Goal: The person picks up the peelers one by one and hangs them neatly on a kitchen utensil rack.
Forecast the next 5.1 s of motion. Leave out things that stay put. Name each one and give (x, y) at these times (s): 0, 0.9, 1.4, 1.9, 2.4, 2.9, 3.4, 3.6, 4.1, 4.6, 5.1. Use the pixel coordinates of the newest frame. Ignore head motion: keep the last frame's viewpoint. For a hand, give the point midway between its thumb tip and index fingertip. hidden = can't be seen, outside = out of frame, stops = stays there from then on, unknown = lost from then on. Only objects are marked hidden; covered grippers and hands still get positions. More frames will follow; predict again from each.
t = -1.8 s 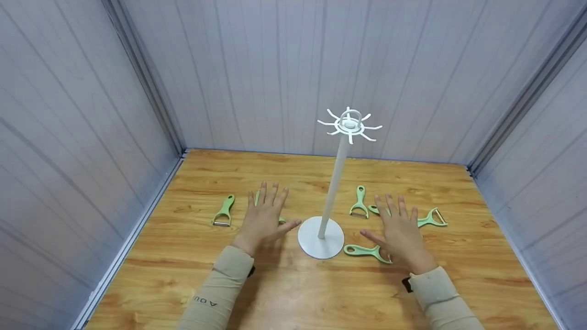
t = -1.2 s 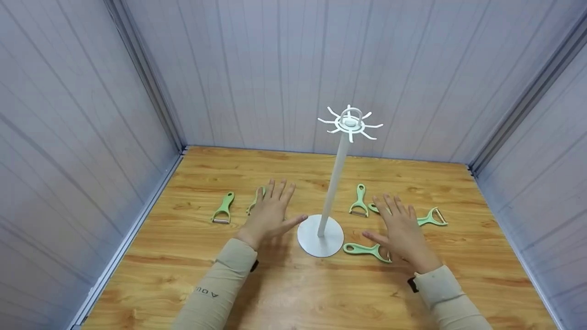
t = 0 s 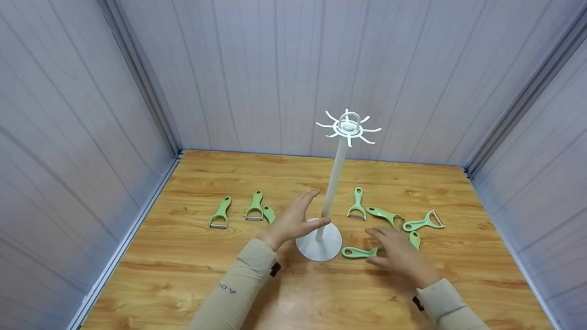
mint green peeler: (362, 253) (361, 253) (361, 258) (365, 252) (370, 236) (371, 222) (374, 212) (375, 206) (379, 194) (381, 181) (380, 168)
right hand: (363, 242) (359, 256) (358, 258) (363, 251) (366, 234) (368, 221) (370, 211) (370, 207) (373, 195) (374, 183) (375, 170)

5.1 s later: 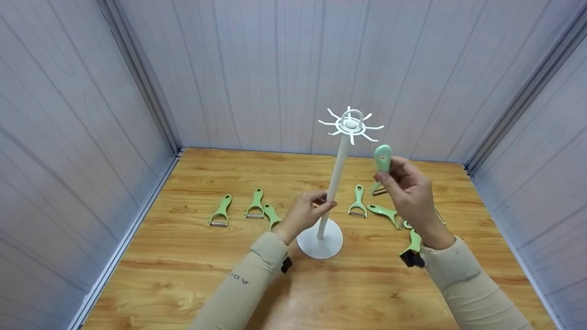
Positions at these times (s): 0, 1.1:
mint green peeler: (382, 166) (365, 159)
right hand: (377, 168) (359, 160)

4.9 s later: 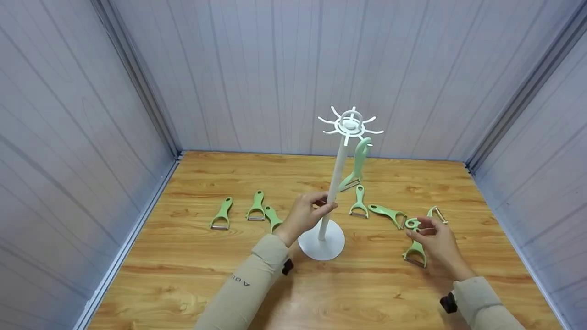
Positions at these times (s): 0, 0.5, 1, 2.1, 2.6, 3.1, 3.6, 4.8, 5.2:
light green peeler: (416, 247) (416, 245) (413, 245) (415, 246) (415, 243) (409, 229) (403, 221) (399, 200) (398, 193)
right hand: (409, 223) (411, 229) (408, 231) (407, 237) (410, 238) (405, 226) (399, 218) (393, 196) (393, 190)

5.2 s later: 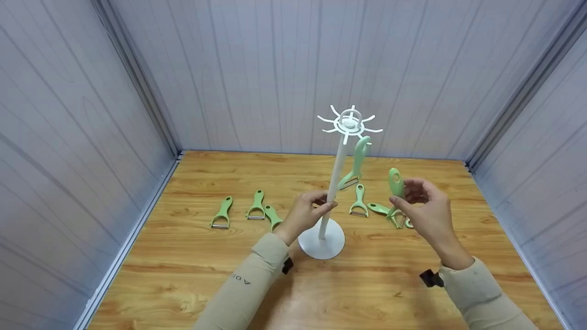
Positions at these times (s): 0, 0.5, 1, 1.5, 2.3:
light green peeler: (397, 191) (396, 180) (395, 172) (392, 161) (381, 148)
right hand: (392, 189) (391, 180) (391, 171) (388, 160) (377, 145)

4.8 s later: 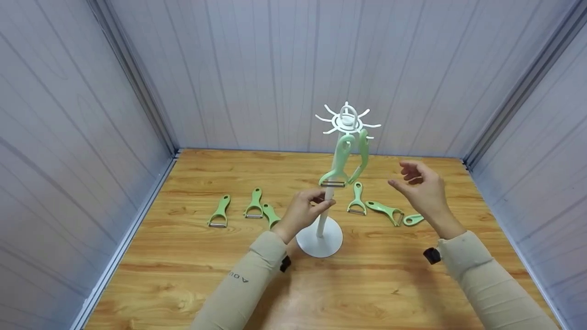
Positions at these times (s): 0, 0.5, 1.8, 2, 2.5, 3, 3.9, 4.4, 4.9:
light green peeler: (385, 209) (385, 209) (385, 209) (385, 209) (385, 209) (383, 209) (386, 207) (388, 198) (388, 192)
right hand: (392, 171) (391, 177) (388, 193) (386, 195) (384, 198) (379, 203) (386, 205) (387, 197) (388, 192)

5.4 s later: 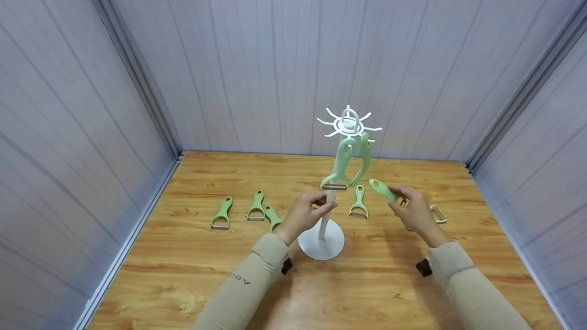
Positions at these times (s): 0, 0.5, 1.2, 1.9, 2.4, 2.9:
light green peeler: (388, 193) (388, 186) (391, 168) (399, 150) (393, 143) (383, 142)
right hand: (386, 192) (384, 185) (389, 169) (397, 151) (391, 145) (381, 145)

